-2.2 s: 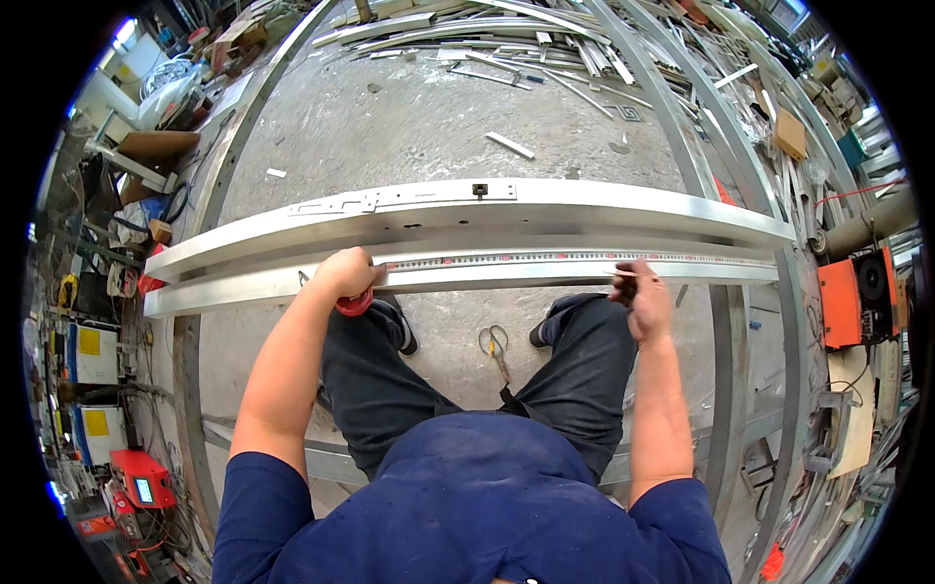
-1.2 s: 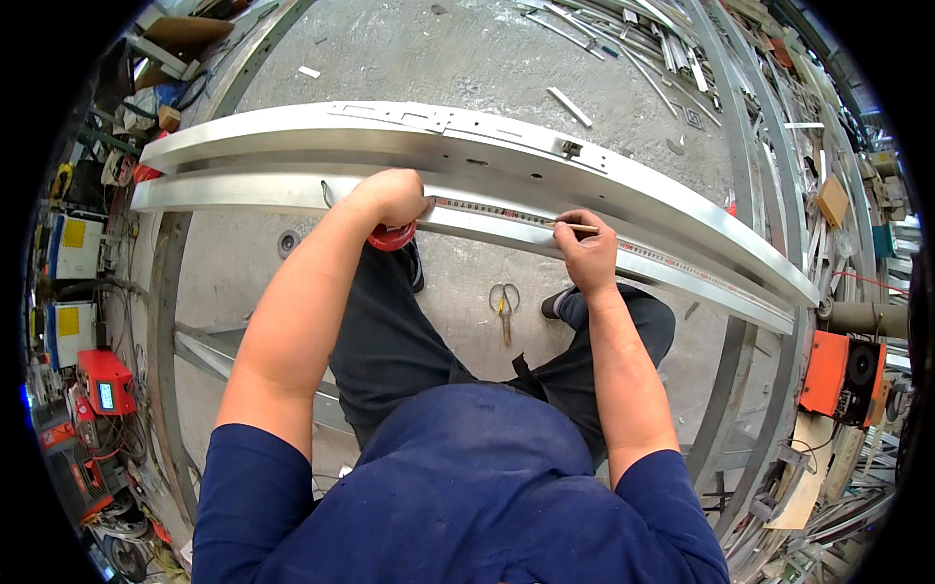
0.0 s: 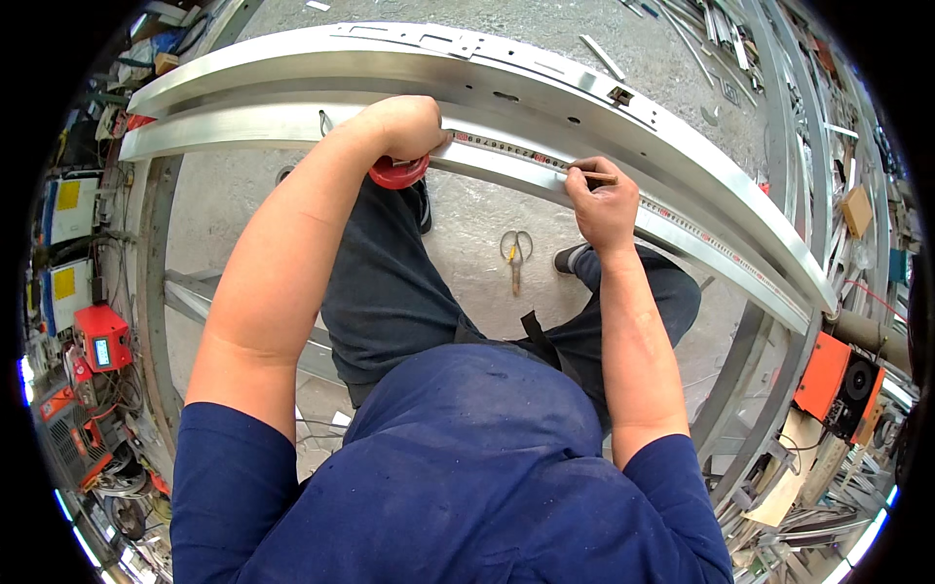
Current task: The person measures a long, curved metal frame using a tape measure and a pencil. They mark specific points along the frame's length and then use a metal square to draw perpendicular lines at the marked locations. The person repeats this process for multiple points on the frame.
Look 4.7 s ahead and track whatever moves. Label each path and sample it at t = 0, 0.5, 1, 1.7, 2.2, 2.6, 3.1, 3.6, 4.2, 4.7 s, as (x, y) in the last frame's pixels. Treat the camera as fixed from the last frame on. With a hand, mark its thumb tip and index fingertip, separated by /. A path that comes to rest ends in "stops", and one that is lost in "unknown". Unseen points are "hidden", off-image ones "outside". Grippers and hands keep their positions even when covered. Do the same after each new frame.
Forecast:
wooden pencil: (593, 175) (593, 175) (593, 175) (606, 182) (636, 185) stops
right hand: (572, 171)/(572, 170) (570, 170)/(572, 169) (572, 170)/(572, 171) (585, 180)/(579, 180) (620, 171)/(611, 167) (613, 187)/(621, 172) stops

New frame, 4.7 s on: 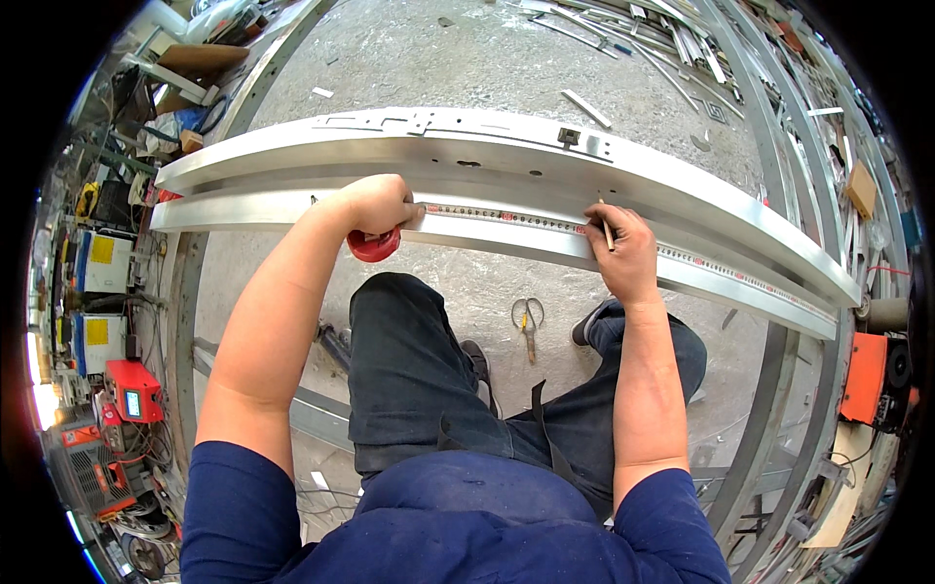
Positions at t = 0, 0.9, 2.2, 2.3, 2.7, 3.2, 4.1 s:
wooden pencil: (606, 225) (567, 225) (558, 226) (557, 226) (558, 227) (564, 225) (587, 217)
right hand: (590, 227)/(592, 214) (547, 219)/(544, 216) (539, 224)/(540, 226) (539, 223)/(540, 226) (539, 223)/(540, 226) (544, 222)/(543, 224) (566, 210)/(567, 201)

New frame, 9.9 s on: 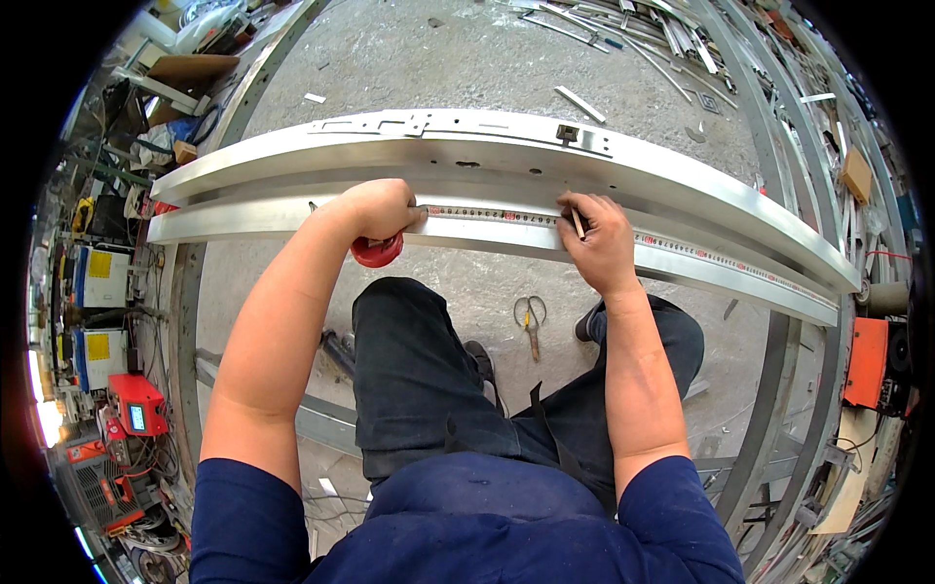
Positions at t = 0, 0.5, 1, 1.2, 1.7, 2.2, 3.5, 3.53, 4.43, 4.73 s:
right hand: (563, 222)/(565, 204) (564, 222)/(565, 205) (565, 220)/(565, 203) (572, 206)/(574, 189) (560, 219)/(559, 199) (559, 219)/(558, 205) (553, 215)/(549, 214) (553, 216)/(549, 215) (545, 223)/(547, 225) (544, 223)/(547, 227)

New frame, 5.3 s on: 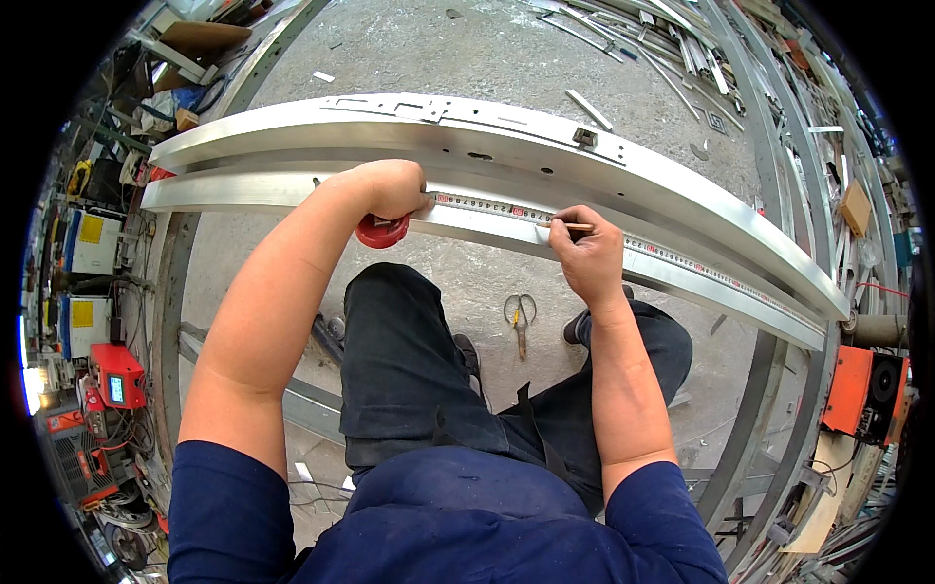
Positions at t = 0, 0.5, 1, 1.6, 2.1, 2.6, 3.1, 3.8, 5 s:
red tape measure: (381, 228) (381, 230) (379, 228) (373, 220) (391, 216) (381, 225) (365, 230) (350, 216) (432, 294)
wooden pencil: (571, 226) (574, 232) (687, 291) (697, 426) (685, 525) (599, 379) (622, 378) (615, 376) (610, 375)
left hand: (428, 205)/(404, 210) (428, 204)/(405, 208) (423, 207)/(402, 209) (418, 202)/(399, 203) (429, 201)/(409, 199) (427, 205)/(406, 209) (424, 205)/(386, 212) (397, 198)/(376, 202) (488, 263)/(475, 272)
right hand: (553, 222)/(553, 226) (560, 229)/(559, 231) (724, 288)/(683, 313) unknown

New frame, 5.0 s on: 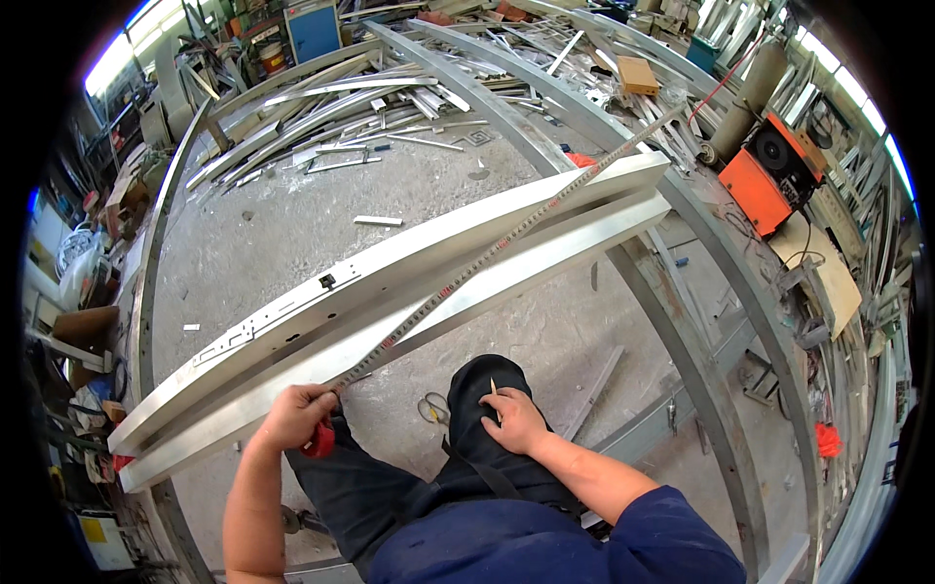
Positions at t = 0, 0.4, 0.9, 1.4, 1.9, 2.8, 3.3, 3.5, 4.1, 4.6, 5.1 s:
red tape measure: (317, 439) (305, 388) (310, 371) (299, 347) (281, 330) (286, 326) (288, 327) (287, 327) (282, 322) (298, 356) (301, 408)
left hand: (333, 399)/(333, 410) (326, 348)/(321, 362) (336, 331)/(329, 346) (322, 305)/(309, 320) (292, 290)/(276, 308) (283, 302)/(283, 300) (284, 305)/(284, 300) (284, 306)/(285, 302) (289, 291)/(279, 297) (329, 319)/(328, 324) (327, 376)/(325, 387)

